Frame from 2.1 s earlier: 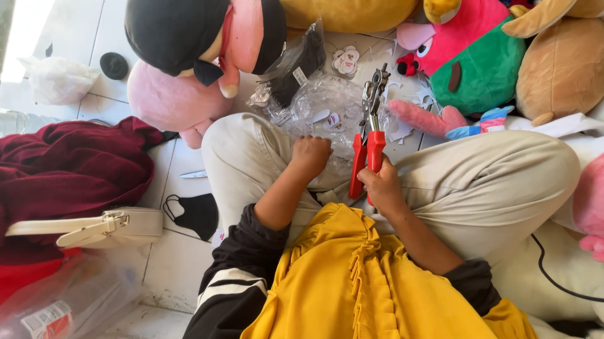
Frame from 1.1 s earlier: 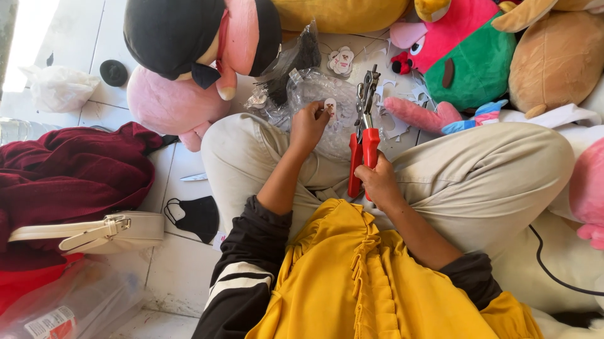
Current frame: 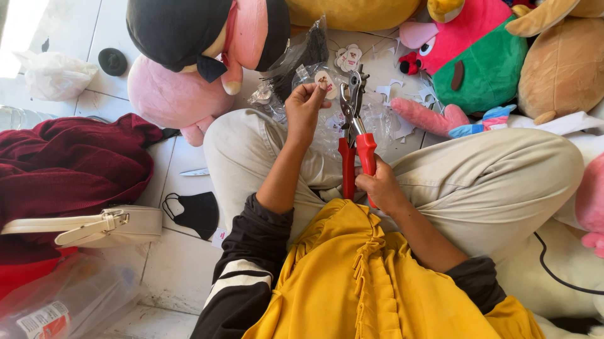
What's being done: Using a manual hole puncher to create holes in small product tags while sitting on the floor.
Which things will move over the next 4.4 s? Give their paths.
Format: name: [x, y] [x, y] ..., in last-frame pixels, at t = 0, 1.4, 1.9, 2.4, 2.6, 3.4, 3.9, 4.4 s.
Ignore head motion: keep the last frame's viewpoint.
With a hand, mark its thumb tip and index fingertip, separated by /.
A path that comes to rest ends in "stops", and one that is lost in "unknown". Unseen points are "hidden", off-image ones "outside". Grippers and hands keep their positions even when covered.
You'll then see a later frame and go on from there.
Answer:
red-handled hole punch pliers: [356, 135] [347, 140] [346, 141] [346, 141] [346, 141] [357, 130] [369, 123] [371, 121]
small white oval printed tag: [325, 84] [321, 82] [319, 81] [320, 79] [320, 79] [343, 60] [365, 43] [376, 42]
left hand: [323, 84]/[322, 87] [318, 85]/[319, 88] [319, 84]/[320, 88] [322, 84]/[321, 88] [322, 85]/[320, 87] [356, 109]/[327, 92] [397, 166]/[371, 141] [394, 162]/[374, 143]
right hand: [356, 182]/[354, 160] [357, 188]/[352, 169] [353, 187]/[352, 166] [351, 186]/[351, 163] [351, 185]/[353, 161] [361, 175]/[366, 147] [362, 168]/[379, 144] [358, 166]/[378, 145]

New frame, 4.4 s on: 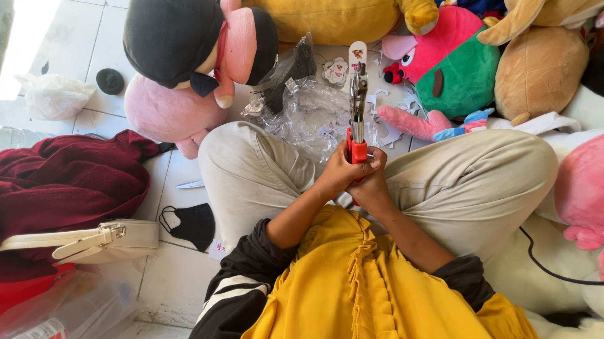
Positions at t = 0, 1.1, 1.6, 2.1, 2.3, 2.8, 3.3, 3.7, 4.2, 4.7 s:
red-handled hole punch pliers: [358, 128] [350, 119] [350, 117] [349, 117] [350, 117] [349, 118] [348, 118] [348, 119] [349, 122] [344, 136]
small white oval printed tag: [358, 55] [342, 57] [342, 60] [341, 64] [343, 65] [340, 67] [340, 70] [339, 71] [337, 63] [325, 67]
left hand: [381, 165]/[362, 149] [374, 153]/[365, 146] [369, 147]/[362, 147] [367, 145]/[360, 150] [368, 146]/[361, 150] [366, 146]/[361, 152] [365, 145]/[360, 152] [365, 143]/[359, 152] [358, 138]/[340, 134] [315, 82]/[322, 77]
right hand: [348, 171]/[366, 151] [344, 163]/[354, 153] [341, 166]/[353, 160] [345, 162]/[353, 163] [347, 163]/[353, 165] [348, 166]/[353, 165] [349, 162]/[353, 167] [347, 164]/[352, 169] [346, 173]/[347, 171] [342, 185]/[340, 178]

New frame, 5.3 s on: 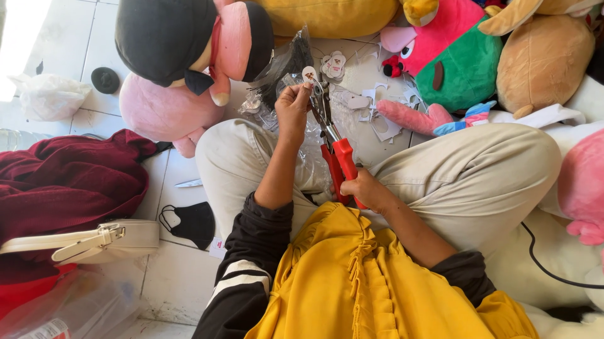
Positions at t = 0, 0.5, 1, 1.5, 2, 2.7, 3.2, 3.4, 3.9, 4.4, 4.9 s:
red-handled hole punch pliers: [333, 141] [336, 141] [346, 138] [348, 137] [362, 136] [355, 135] stops
small white oval printed tag: [310, 78] [305, 81] [312, 80] [314, 83] [333, 67] stops
left hand: [306, 85]/[308, 88] [303, 83]/[304, 88] [309, 87]/[311, 89] [311, 88]/[312, 91] [326, 71]/[325, 67] [334, 64]/[331, 61] [332, 57]/[335, 54] [335, 80]/[332, 86] [325, 127]/[320, 119] [326, 126]/[318, 121] [318, 121]/[318, 124]
right hand: [335, 198]/[333, 186] [334, 200]/[334, 183] [336, 193]/[338, 176] [344, 189]/[345, 175] [342, 181]/[347, 175] [343, 181]/[347, 178] [343, 181]/[345, 177] [344, 180]/[347, 176] [344, 178]/[350, 171] stops

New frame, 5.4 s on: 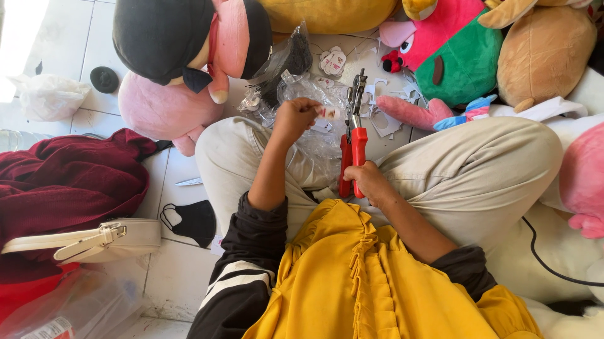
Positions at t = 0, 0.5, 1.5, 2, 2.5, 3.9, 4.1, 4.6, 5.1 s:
red-handled hole punch pliers: [355, 133] [349, 135] [332, 141] [331, 142] [331, 142] [331, 142] [331, 142] [331, 142] [340, 134]
small white oval printed tag: [327, 112] [315, 85] [300, 83] [305, 86] [307, 87] [306, 88] [305, 87] [305, 87] [322, 68]
left hand: [317, 112]/[319, 108] [312, 96]/[311, 96] [304, 95]/[303, 99] [307, 99]/[306, 103] [307, 102]/[306, 105] [307, 99]/[305, 105] [307, 100]/[305, 106] [307, 98]/[304, 106] [318, 98]/[311, 98]
right hand: [344, 182]/[349, 171] [341, 188]/[346, 178] [345, 196]/[343, 187] [344, 197]/[339, 185] [346, 196]/[342, 186] [340, 192]/[341, 187] [340, 192]/[342, 187] [338, 189]/[344, 185] [345, 180]/[349, 179]

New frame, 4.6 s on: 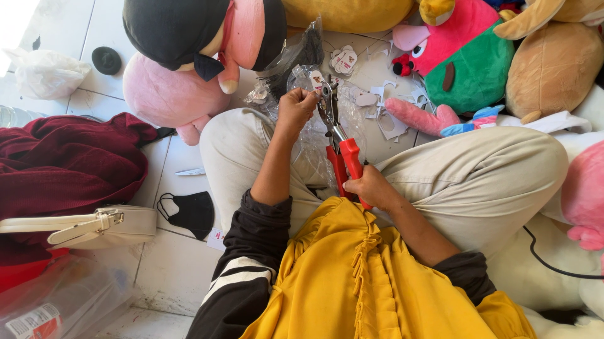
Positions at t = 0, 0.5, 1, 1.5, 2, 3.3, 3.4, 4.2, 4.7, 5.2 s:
red-handled hole punch pliers: [339, 139] [348, 132] [368, 119] [363, 117] [359, 114] [348, 106] [348, 106] [347, 106] [350, 108] [351, 120]
small white oval printed tag: [317, 82] [335, 64] [367, 39] [359, 39] [356, 32] [332, 54] [332, 56] [331, 62] [333, 59] [330, 57]
left hand: [318, 93]/[314, 101] [332, 94]/[323, 94] [390, 167]/[345, 126] [386, 159]/[372, 136] [375, 144]/[364, 133] [369, 133]/[365, 141] [369, 133]/[364, 141] [367, 130]/[364, 141] [366, 128]/[368, 143] [313, 68]/[323, 64]
right hand: [343, 187]/[349, 184] [350, 179]/[354, 178] [349, 171]/[353, 165] [344, 176]/[350, 155] [358, 161]/[352, 147] [353, 139]/[368, 141] [354, 138]/[369, 140] [352, 135]/[367, 142] [357, 139]/[372, 146] [366, 147]/[364, 150]

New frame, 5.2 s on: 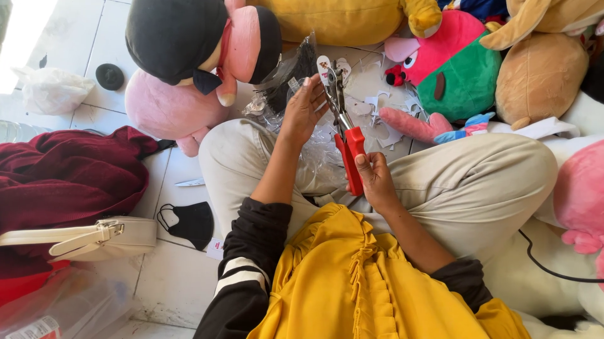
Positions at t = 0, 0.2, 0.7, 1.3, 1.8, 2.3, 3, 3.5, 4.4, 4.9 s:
red-handled hole punch pliers: [345, 129] [341, 132] [338, 137] [335, 138] [343, 132] [357, 126] [394, 117] [389, 117] [380, 116] [375, 120]
small white oval printed tag: [325, 70] [320, 76] [313, 81] [302, 77] [303, 77] [317, 83] [345, 62] [344, 65] stops
left hand: [308, 80]/[319, 76] [313, 88]/[321, 81] [309, 92]/[316, 89] [295, 84]/[306, 82] [296, 84]/[306, 84] [308, 87]/[315, 97] [339, 70]/[343, 76] [342, 69]/[339, 77] [321, 133]/[320, 133] [319, 134]/[321, 131]
right hand: [361, 155]/[359, 159] [359, 156]/[354, 162] [338, 171]/[344, 171] [339, 189]/[343, 176] [342, 184]/[345, 164] [349, 175]/[359, 152] [371, 161]/[380, 148] [368, 162]/[376, 148] [362, 164]/[374, 146] [357, 167]/[372, 146]

